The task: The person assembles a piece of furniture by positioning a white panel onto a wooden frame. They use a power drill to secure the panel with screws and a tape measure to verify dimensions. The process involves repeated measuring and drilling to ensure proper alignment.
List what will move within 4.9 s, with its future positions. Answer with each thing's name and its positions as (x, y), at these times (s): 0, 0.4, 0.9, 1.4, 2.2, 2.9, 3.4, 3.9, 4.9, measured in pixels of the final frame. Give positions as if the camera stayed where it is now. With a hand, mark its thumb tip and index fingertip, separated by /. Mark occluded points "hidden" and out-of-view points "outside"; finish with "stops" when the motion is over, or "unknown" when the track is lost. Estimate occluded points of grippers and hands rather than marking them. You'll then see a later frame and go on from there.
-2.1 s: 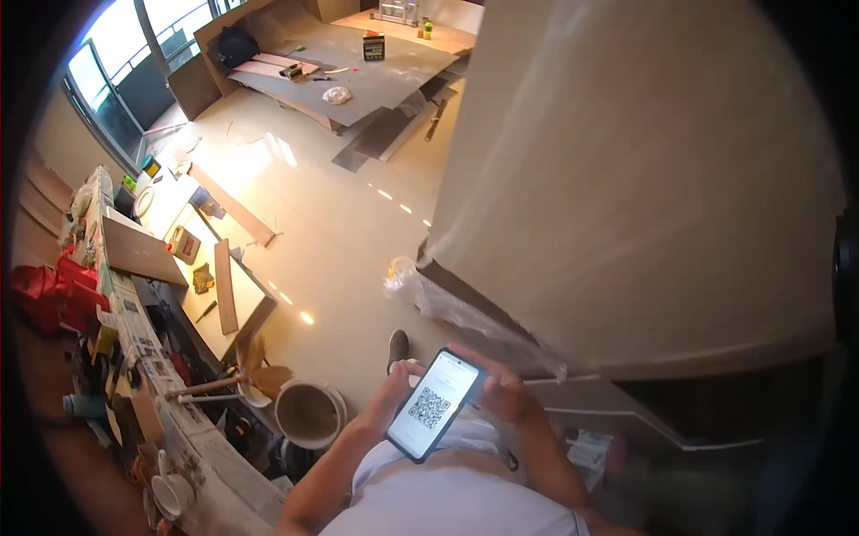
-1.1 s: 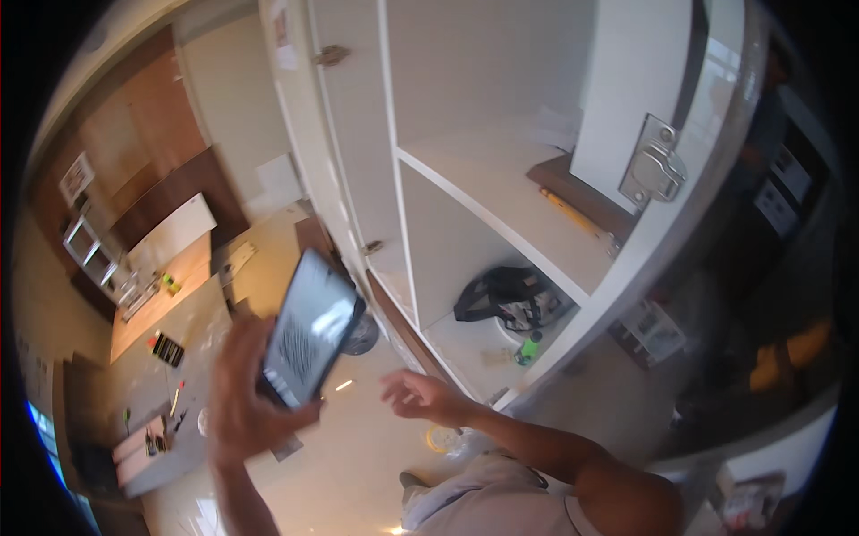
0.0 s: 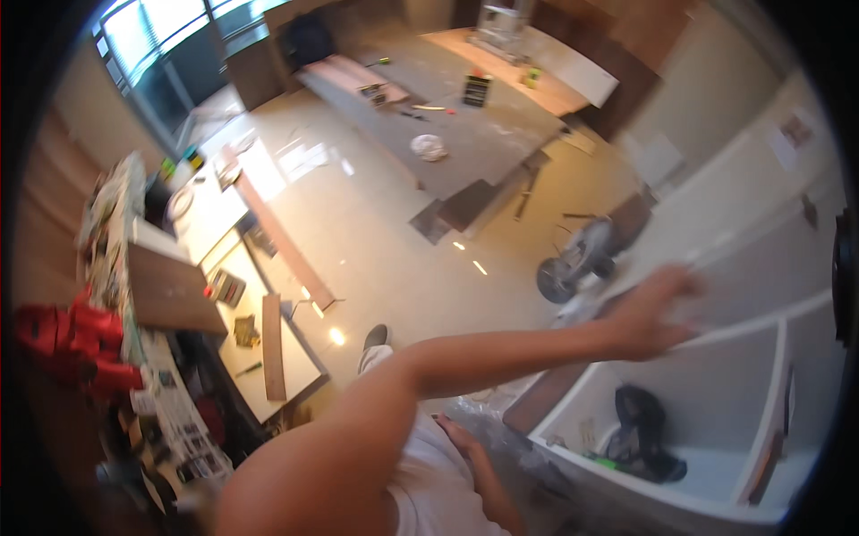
white rectangular panel: (211, 218) (211, 218) (211, 218) (211, 218) (211, 218) (204, 230) (216, 203) (253, 190) (255, 204)
left hand: (690, 324)/(693, 293) (285, 345)/(279, 341) (287, 292)/(282, 293) (251, 236)/(249, 245) (246, 199)/(251, 202) (224, 242)/(240, 243) (248, 192)/(255, 196) (279, 178)/(284, 180) (278, 192)/(283, 193)
right hand: (440, 416)/(427, 422) (377, 371)/(393, 388) (314, 297)/(343, 305) (280, 163)/(291, 175) (233, 141)/(237, 142) (210, 214)/(218, 211) (209, 184)/(211, 180) (239, 194)/(237, 197) (241, 201)/(235, 209)

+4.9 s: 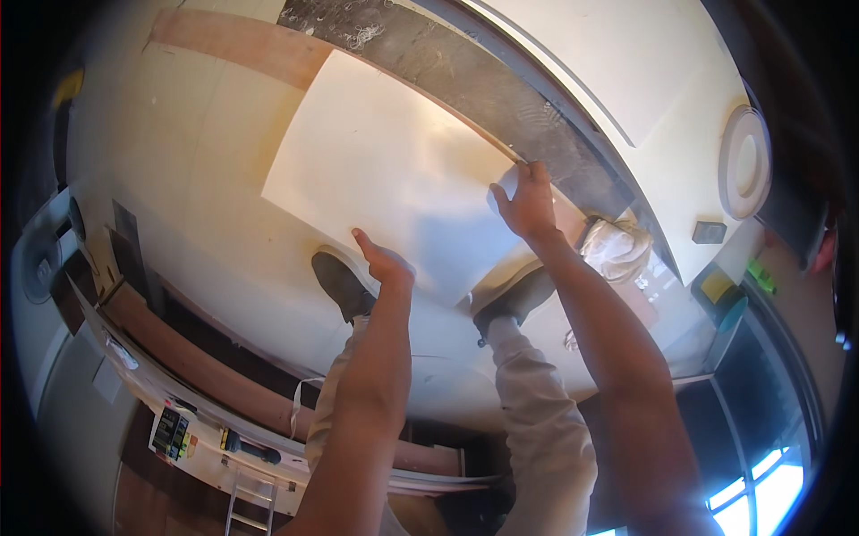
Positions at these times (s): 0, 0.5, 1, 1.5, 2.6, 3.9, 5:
white rectangular panel: (392, 174) (390, 173) (409, 176) (411, 182) (356, 230) (305, 372) (321, 405)
left hand: (352, 230)/(374, 232) (356, 227)/(378, 244) (366, 221)/(376, 233) (371, 220)/(378, 231) (324, 281)/(344, 262) (354, 357)/(375, 353) (292, 356)/(356, 349)
right hand: (496, 188)/(518, 160) (499, 191)/(516, 159) (495, 194)/(519, 164) (603, 258)/(601, 239) (428, 216)/(467, 182) (431, 475)/(386, 438) outside

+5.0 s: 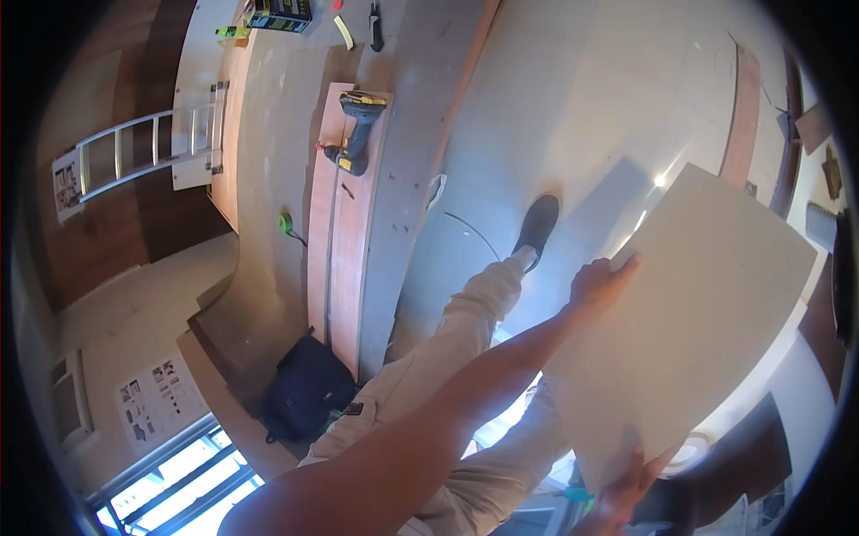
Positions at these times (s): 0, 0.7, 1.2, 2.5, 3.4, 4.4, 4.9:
white rectangular panel: (678, 322) (606, 267) (605, 282) (724, 384) (699, 409) (562, 392) (552, 418)
left hand: (638, 258)/(608, 280) (550, 220)/(540, 226) (560, 231)/(565, 240) (717, 340)/(700, 338) (765, 365)/(747, 342) (562, 478)/(583, 451) (538, 504)/(551, 501)
right hand: (640, 443)/(674, 420) (623, 325)/(625, 331) (618, 348)/(602, 352) (728, 437)/(710, 443) (641, 466)/(618, 453) (406, 218)/(409, 203) (380, 197)/(357, 203)

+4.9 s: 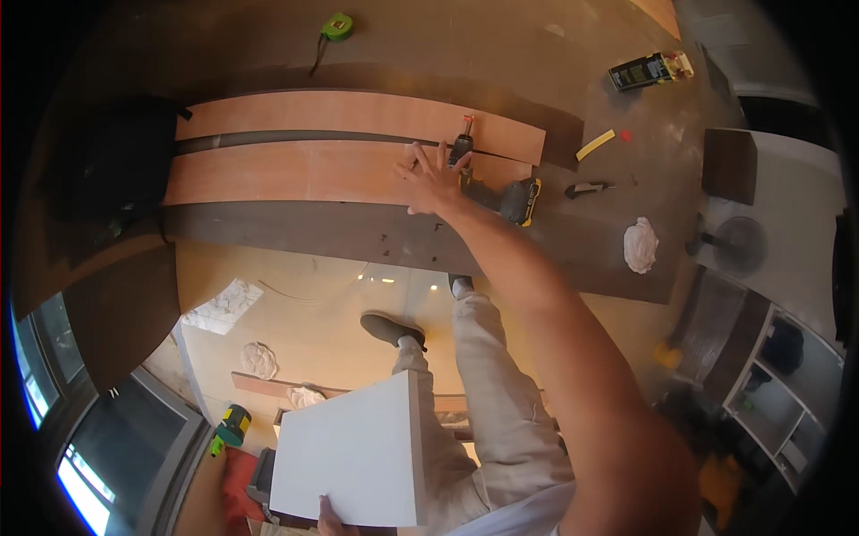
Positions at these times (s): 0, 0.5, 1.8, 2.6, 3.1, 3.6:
white rectangular panel: (352, 453) (318, 376) (384, 393) (388, 389) (394, 400) (380, 276)
black and yellow cordless drill: (494, 185) (526, 192) (563, 169) stops
long reddish plywood strip: (362, 111) (362, 111) (340, 115) (376, 82) stops
long reddish plywood strip: (342, 173) (342, 173) (342, 173) (342, 173) (361, 185) (353, 181)
small dark drill bit: (435, 173) (435, 173) (435, 173) (449, 189) (480, 110) (480, 110)
left hand: (338, 503)/(325, 496) (268, 438)/(287, 428) (341, 459)/(357, 453) (329, 439)/(343, 430) (332, 445)/(345, 435) (335, 346)/(348, 334)
right hand: (417, 212)/(401, 170) (471, 213)/(456, 182) (493, 153)/(462, 118) (451, 201)/(444, 191) (469, 226)/(447, 177) (515, 245)/(488, 250)

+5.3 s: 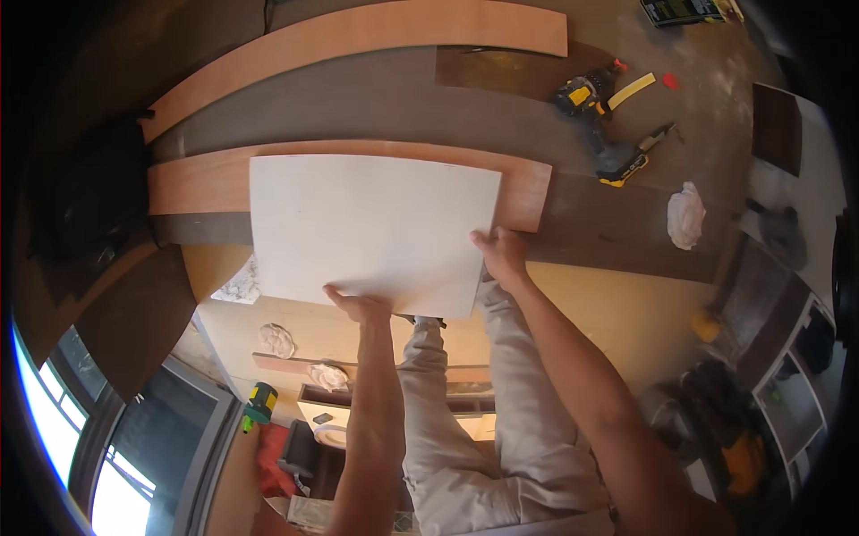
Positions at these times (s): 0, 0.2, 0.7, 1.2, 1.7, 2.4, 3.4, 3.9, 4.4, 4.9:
white rectangular panel: (369, 232) (332, 224) (352, 135) (365, 126) (369, 127) (367, 129) (359, 135) (366, 133) (361, 113) (361, 113)
black and yellow cordless drill: (595, 123) (595, 123) (595, 123) (595, 123) (595, 123) (595, 123) (595, 123) (593, 119) (564, 222) (390, 267)
long reddish plywood strip: (352, 31) (352, 31) (352, 31) (352, 31) (478, 36) (473, 46) (220, 85) stops
left hand: (321, 285)/(342, 269) (275, 286)/(293, 264) (266, 122)/(275, 160) (283, 101)/(295, 135) (284, 102)/(286, 136) (292, 114)/(283, 149) (329, 137)/(287, 123) (421, 179)/(392, 144) (417, 181)/(391, 145) (391, 213)/(408, 226)
right hand: (472, 233)/(486, 240) (468, 216)/(496, 194) (423, 214)/(433, 211) (463, 161)/(470, 152) (505, 47)/(500, 9) (483, 64)/(487, 52) (427, 136)/(450, 138) (570, 133)/(594, 109) (529, 244)/(563, 213) (365, 301)/(424, 260)

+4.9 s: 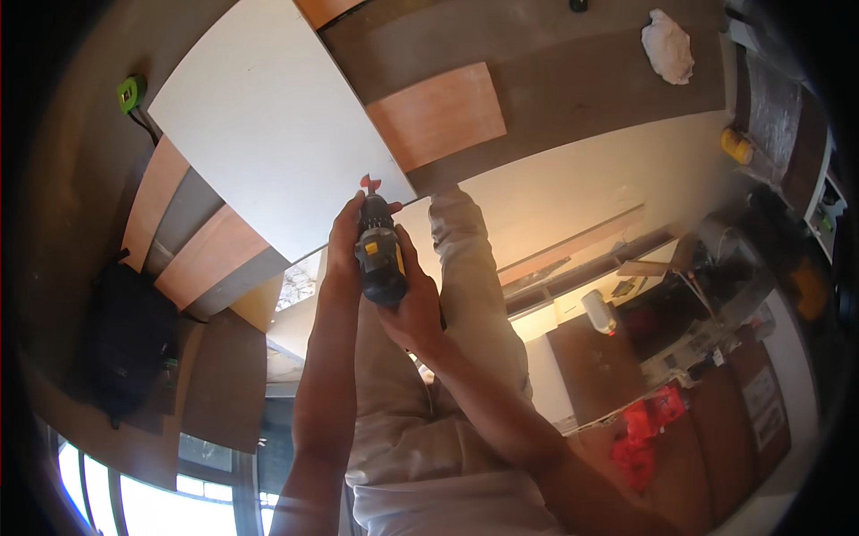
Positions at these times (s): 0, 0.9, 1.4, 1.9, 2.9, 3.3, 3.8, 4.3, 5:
black and yellow cordless drill: (380, 248) (405, 240) (398, 260) (405, 259) (400, 250) (399, 249) (394, 229) (396, 223) (399, 217)
left hand: (358, 193)/(383, 191) (376, 173)/(381, 188) (356, 167)/(375, 175) (377, 180)/(386, 188) (384, 183)/(389, 184) (386, 185)/(387, 182) (373, 172)/(386, 176) (373, 177)/(388, 185) (376, 175)/(390, 174)
right hand: (375, 289)/(405, 227) (353, 277)/(361, 256) (360, 299)/(390, 253) (368, 298)/(408, 243) (365, 284)/(414, 229) (365, 285)/(414, 225) (372, 269)/(406, 201) (387, 262)/(410, 194) (388, 253)/(412, 194)

